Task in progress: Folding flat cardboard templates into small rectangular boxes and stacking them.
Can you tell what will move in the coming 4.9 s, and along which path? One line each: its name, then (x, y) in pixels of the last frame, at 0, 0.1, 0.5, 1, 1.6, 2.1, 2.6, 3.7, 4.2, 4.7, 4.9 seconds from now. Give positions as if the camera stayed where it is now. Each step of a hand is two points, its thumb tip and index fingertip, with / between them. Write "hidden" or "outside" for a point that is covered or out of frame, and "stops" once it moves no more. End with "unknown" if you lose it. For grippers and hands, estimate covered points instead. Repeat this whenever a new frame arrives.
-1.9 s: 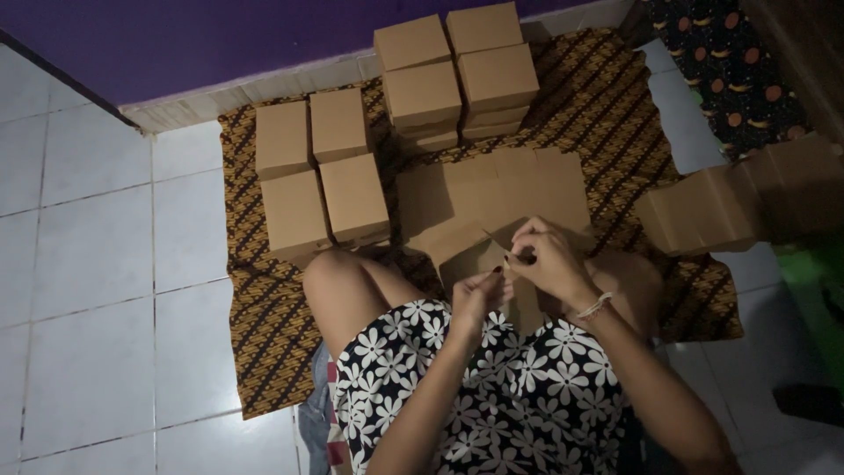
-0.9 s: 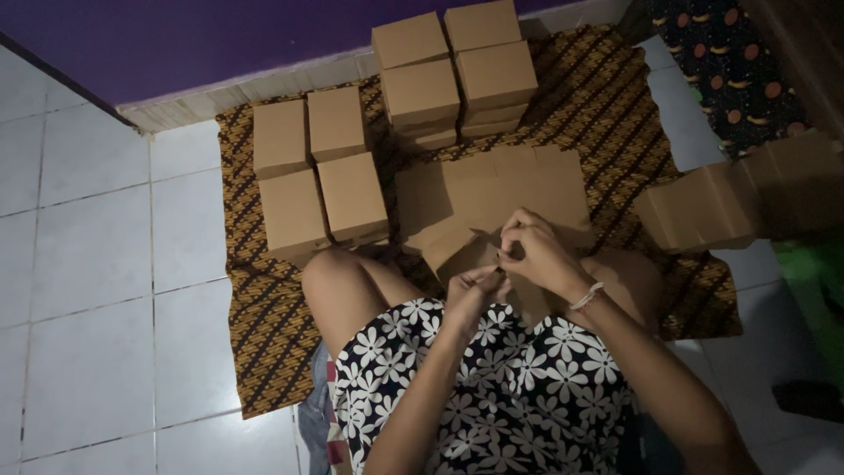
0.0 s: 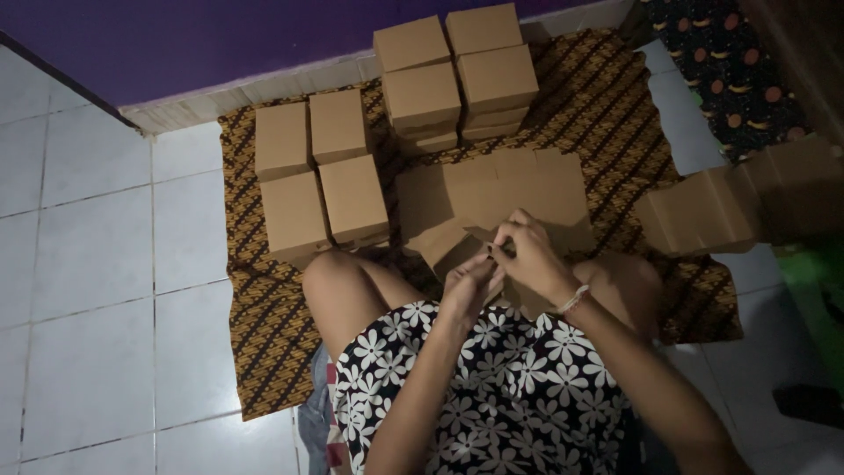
small brown cardboard box: (477, 267) (477, 266) (477, 269) (476, 270) (479, 268) (474, 272) (483, 279) (484, 287) (482, 279) (486, 242) (483, 244)
left hand: (495, 266)/(492, 257) (492, 261)/(491, 254) (492, 257)/(493, 252) (495, 259)/(497, 256) (493, 256)/(494, 254) (499, 259)/(502, 257) (500, 270)/(489, 270) (461, 245)/(465, 246) (446, 243)/(425, 214) (400, 296)/(428, 277) (437, 290)/(440, 284)
right hand: (494, 252)/(500, 248) (494, 251)/(498, 247) (499, 245)/(499, 243) (501, 247)/(501, 243) (500, 260)/(506, 250) (495, 246)/(508, 243) (504, 245)/(509, 244) (521, 253)/(530, 224) (542, 280)/(535, 212) (551, 238)/(548, 183) (550, 241)/(551, 183)

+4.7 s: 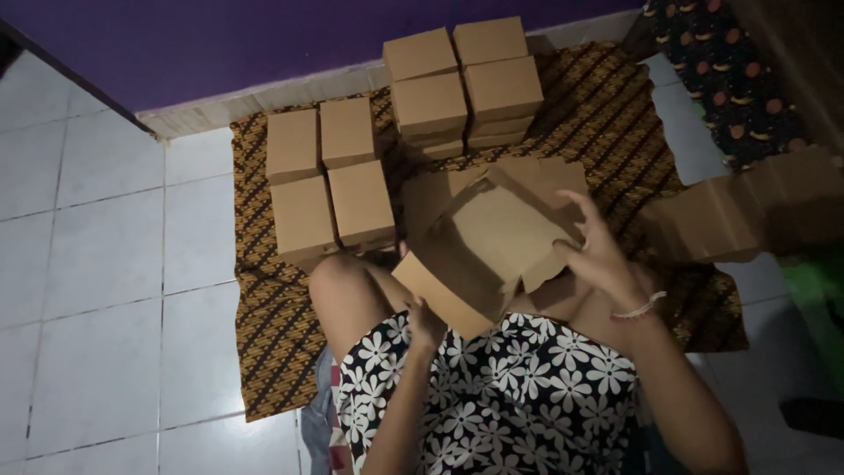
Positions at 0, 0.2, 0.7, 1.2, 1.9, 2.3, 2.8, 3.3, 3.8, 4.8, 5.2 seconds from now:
small brown cardboard box: (488, 248) (485, 250) (482, 267) (480, 256) (492, 278) (494, 277) (491, 268) (477, 279) (459, 269) (453, 268) (443, 262)
left hand: (402, 301)/(430, 283) (439, 296)/(442, 290) (440, 293)/(439, 286) (421, 302)/(422, 297) (439, 360)/(427, 249) (448, 358)/(436, 254) (449, 316)/(431, 239) (432, 280)/(430, 228) (403, 240)/(418, 238) (443, 268)/(427, 258) (438, 292)/(424, 276)
right hand: (553, 245)/(550, 190) (552, 247)/(553, 190) (550, 277)/(537, 212) (551, 263)/(552, 196) (566, 269)/(556, 197) (572, 268)/(572, 189) (548, 270)/(565, 202) (533, 293)/(531, 256) (533, 308)/(522, 264) (477, 286)/(493, 241) (462, 302)/(466, 254)

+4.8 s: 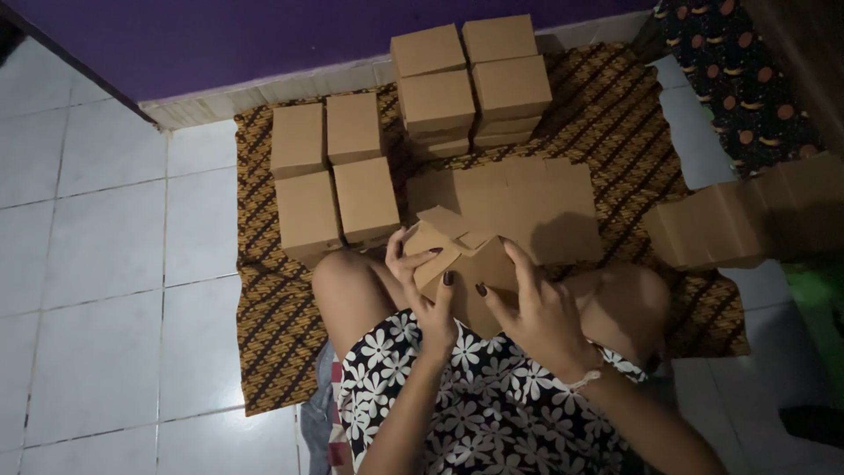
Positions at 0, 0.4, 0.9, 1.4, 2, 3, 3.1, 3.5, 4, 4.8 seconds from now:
small brown cardboard box: (462, 268) (449, 261) (455, 266) (461, 284) (469, 296) (514, 19) (511, 19) (502, 25) (495, 31) (495, 31)
left hand: (452, 267)/(436, 256) (443, 291)/(430, 275) (408, 319)/(442, 285) (433, 286)/(400, 255) (443, 294)/(396, 240) (349, 315)/(370, 291) (347, 313)/(368, 288) (345, 314)/(364, 289) (341, 319)/(360, 294) (337, 314)/(357, 287)
right hand: (485, 287)/(503, 242) (469, 302)/(475, 254) (497, 283)/(478, 254) (473, 301)/(454, 297) (534, 327)/(514, 290) (556, 24)/(560, 20) (554, 25)/(558, 21) (542, 29)/(543, 23) (539, 62)/(552, 40) (481, 275)/(468, 248)

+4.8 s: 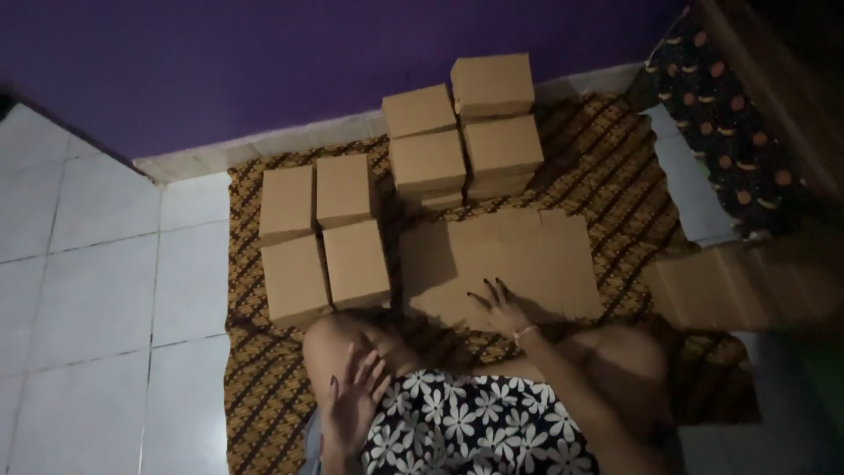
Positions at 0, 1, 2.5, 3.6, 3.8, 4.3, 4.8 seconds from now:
scalloped cardboard box template: (501, 269) (499, 269) (557, 354) (549, 394) (553, 393) (547, 363) (558, 287)
left hand: (335, 379)/(356, 346) (349, 370)/(365, 340) (490, 316)/(487, 299) (524, 337)/(540, 315) (566, 318)/(556, 274) (622, 324)/(600, 339) (578, 293)/(587, 307)
right hand: (483, 317)/(469, 291) (499, 301)/(496, 303) (689, 313)/(724, 250) (605, 326)/(583, 299) (621, 318)/(606, 316) (616, 291)/(619, 295) (600, 260)/(589, 250)

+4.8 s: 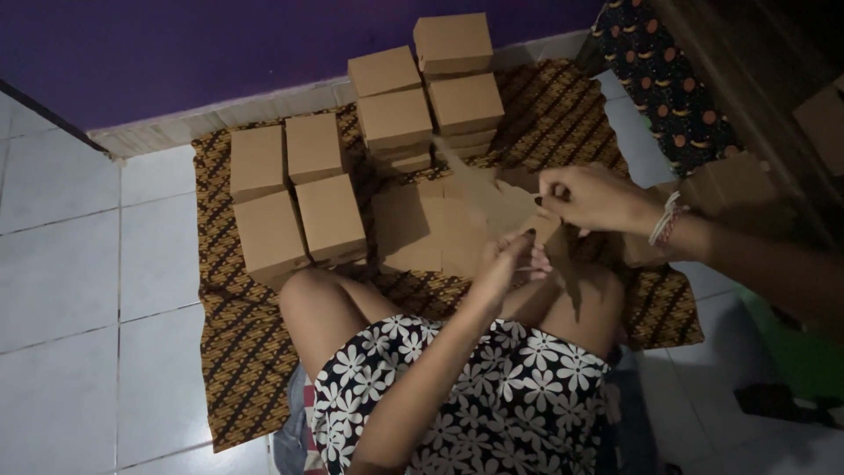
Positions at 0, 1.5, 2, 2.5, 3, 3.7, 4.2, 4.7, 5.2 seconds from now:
scalloped cardboard box template: (512, 222) (498, 223) (497, 221) (499, 217) (496, 216) (495, 229) (490, 226) (482, 241) (471, 235)
left hand: (534, 235)/(543, 248) (523, 226)/(539, 230) (520, 224)/(535, 224) (522, 229)/(530, 232) (523, 240)/(524, 228) (521, 241)/(524, 230) (516, 241)/(519, 224) (511, 231)/(515, 218) (504, 225)/(505, 210)
right hand: (551, 199)/(542, 193) (538, 211)/(554, 215) (538, 207)/(546, 216) (531, 222)/(547, 222) (522, 221)/(543, 216) (530, 209)/(539, 209) (524, 219)/(538, 218) (511, 200)/(531, 209) (534, 213)/(526, 213)

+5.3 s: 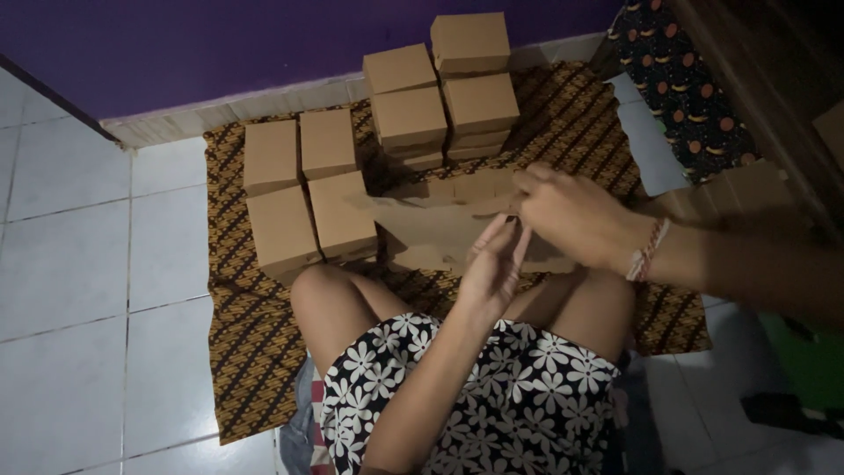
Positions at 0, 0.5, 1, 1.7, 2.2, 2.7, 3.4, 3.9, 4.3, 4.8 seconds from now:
scalloped cardboard box template: (481, 234) (476, 236) (478, 260) (510, 270) (497, 265) (488, 224) (476, 243) (477, 243) (478, 247) (473, 236)
left hand: (512, 226)/(512, 209) (517, 223)/(521, 219) (523, 222)/(506, 194) (404, 216)/(405, 209) (393, 211)/(413, 228) (463, 225)/(473, 243) (471, 240)/(472, 227) (475, 243)/(478, 222) (479, 242)/(476, 221) (473, 245)/(466, 222)
right hand: (525, 213)/(531, 215) (532, 213)/(529, 206) (530, 211)/(536, 206) (637, 159)/(607, 116) (559, 205)/(566, 200) (537, 227)/(530, 226) (525, 222)/(524, 217) (512, 227)/(514, 221) (507, 227)/(508, 223) (498, 233)/(496, 230)

